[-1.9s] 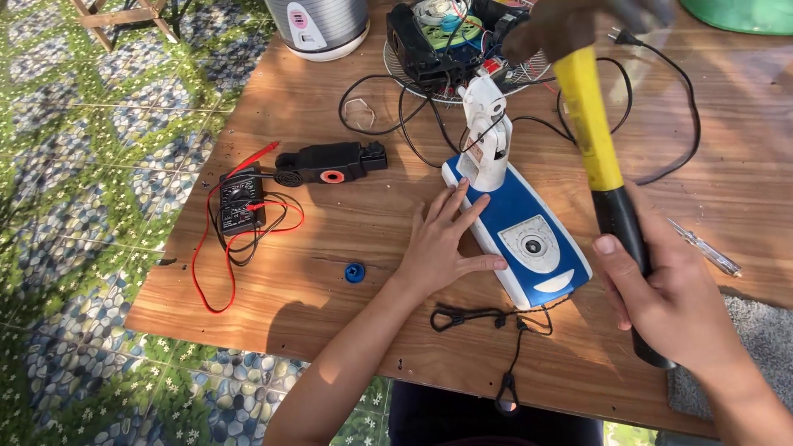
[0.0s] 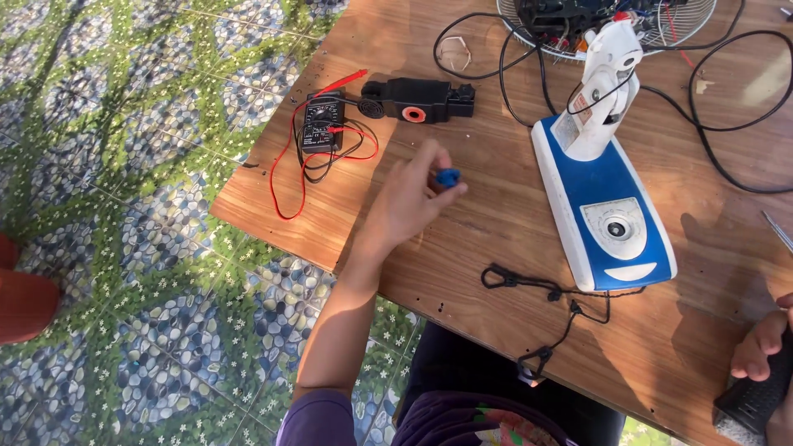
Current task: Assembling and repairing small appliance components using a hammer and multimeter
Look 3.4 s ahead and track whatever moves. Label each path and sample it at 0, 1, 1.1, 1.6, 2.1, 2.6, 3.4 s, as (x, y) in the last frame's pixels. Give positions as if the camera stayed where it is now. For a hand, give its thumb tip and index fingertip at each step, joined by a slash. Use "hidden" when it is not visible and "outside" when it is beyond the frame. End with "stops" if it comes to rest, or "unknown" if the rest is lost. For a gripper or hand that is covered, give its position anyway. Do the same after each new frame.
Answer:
claw hammer with yellow and black handle: (766, 378) outside stops
small round blue knob: (447, 178) (612, 230) (612, 234) (607, 230) stops
left hand: (465, 189)/(443, 172) (615, 253)/(625, 222) (615, 263)/(625, 224) (617, 249)/(630, 230) (613, 237)/(623, 226) (610, 237)/(607, 220) (610, 236)/(622, 177)
right hand: outside/(781, 324) outside/(765, 295) outside/(765, 293) outside/(764, 289) outside/(766, 289) stops

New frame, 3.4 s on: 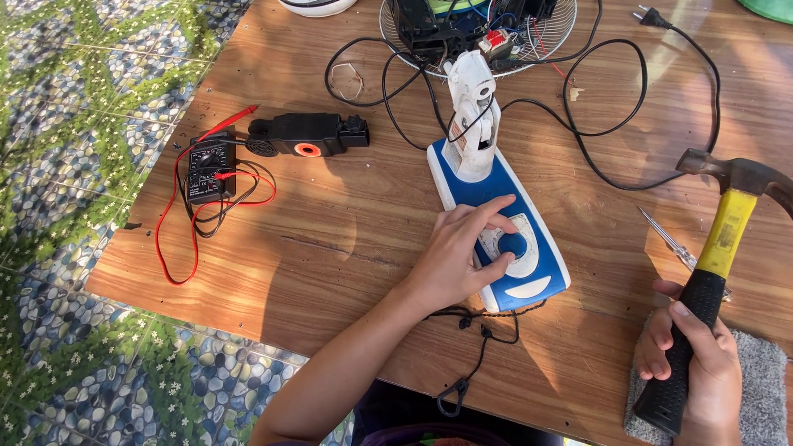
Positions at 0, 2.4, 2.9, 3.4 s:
claw hammer with yellow and black handle: (711, 268) hidden hidden (716, 292)
left hand: (512, 259)/(512, 200) (501, 296)/(492, 195) (510, 301)/(496, 198) (513, 302)/(496, 201)

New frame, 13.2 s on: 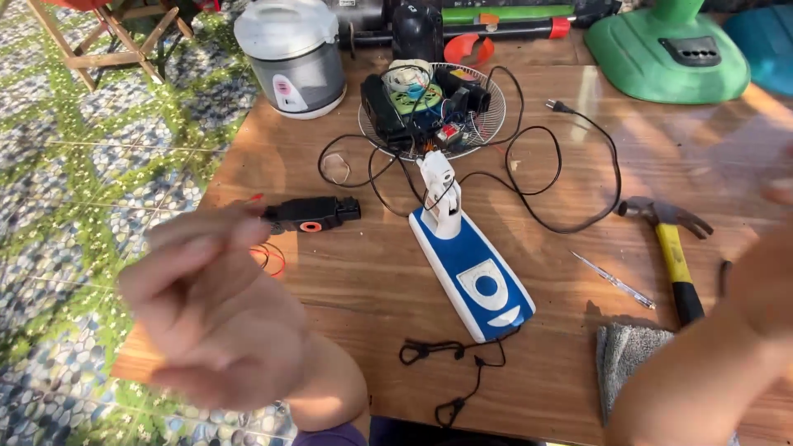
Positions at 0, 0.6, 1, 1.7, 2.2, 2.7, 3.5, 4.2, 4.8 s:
blue and white lamp base with hinged neck: (465, 258) (465, 258) (471, 247) (471, 248) (461, 249) (472, 235) (465, 240) stops
thin black lamp wire: (441, 195) (441, 195) (452, 189) (448, 186) (450, 184) (450, 147) (456, 155) (449, 165) (446, 163)
left hand: (194, 352)/(203, 244) (452, 210)/(420, 194) (463, 211)/(436, 196) (459, 214)/(431, 206) (430, 212)/(420, 207) (433, 154)/(429, 156) (418, 135)/(413, 131) (411, 136)/(407, 134) (425, 143)/(423, 148)
right hand: (727, 117)/(681, 109) (467, 179)/(458, 168) (459, 181)/(454, 179) (458, 178)/(451, 157) (467, 166)/(457, 152) (469, 155)/(462, 145) (506, 142)/(472, 141) (470, 160)/(468, 145) (478, 169)/(473, 169)

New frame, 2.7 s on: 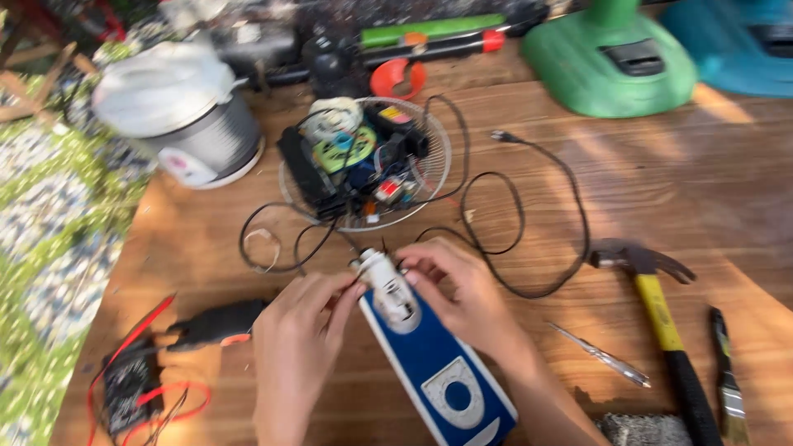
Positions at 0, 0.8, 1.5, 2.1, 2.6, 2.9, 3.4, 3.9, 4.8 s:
blue and white lamp base with hinged neck: (428, 353) (421, 356) (421, 356) (421, 356) (421, 356) (421, 356) (421, 356) (407, 360) (394, 363)
thin black lamp wire: (378, 275) (384, 295) (382, 291) (376, 295) (392, 304) (382, 296) (378, 293) (376, 294) (383, 288)
left hand: (357, 284)/(352, 287) (330, 270)/(322, 268) (327, 255)/(321, 252) (342, 280)/(342, 280) (369, 330)/(377, 322) (357, 318)/(364, 317) (350, 315)/(354, 321) (361, 310)/(342, 263) (372, 297)/(349, 260)
right hand: (405, 274)/(395, 260) (448, 261)/(408, 247) (410, 266)/(405, 246) (421, 278)/(416, 280) (430, 277)/(419, 281) (416, 284)/(408, 285) (403, 291)/(402, 275) (397, 288)/(400, 271) (403, 284)/(402, 274)

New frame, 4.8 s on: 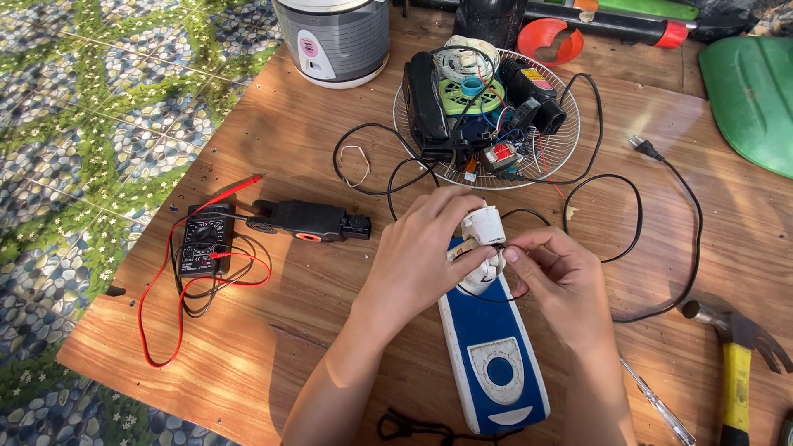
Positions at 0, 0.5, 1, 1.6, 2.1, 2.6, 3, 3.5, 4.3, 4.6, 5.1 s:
thin black lamp wire: (498, 248) (500, 250) (501, 255) (520, 283) (517, 266) (513, 266) (519, 264) (505, 255) (495, 250) stops
left hand: (486, 252)/(476, 208) (490, 252)/(481, 268) (499, 275)/(485, 283) (510, 286)/(504, 284) (519, 278)/(507, 262) (517, 272)/(509, 268) (516, 266)/(502, 274) (471, 226)/(486, 203) (483, 234)/(488, 219) (484, 239)/(485, 216) (484, 236)/(480, 212)
right hand: (508, 253)/(510, 243) (507, 259)/(503, 260) (505, 274)/(499, 268) (526, 292)/(511, 286) (522, 279)/(515, 278) (519, 275)/(522, 272) (524, 275)/(523, 273) (512, 259)/(510, 267) (501, 254)/(497, 267) (498, 252)/(493, 265) (501, 247)/(505, 248)

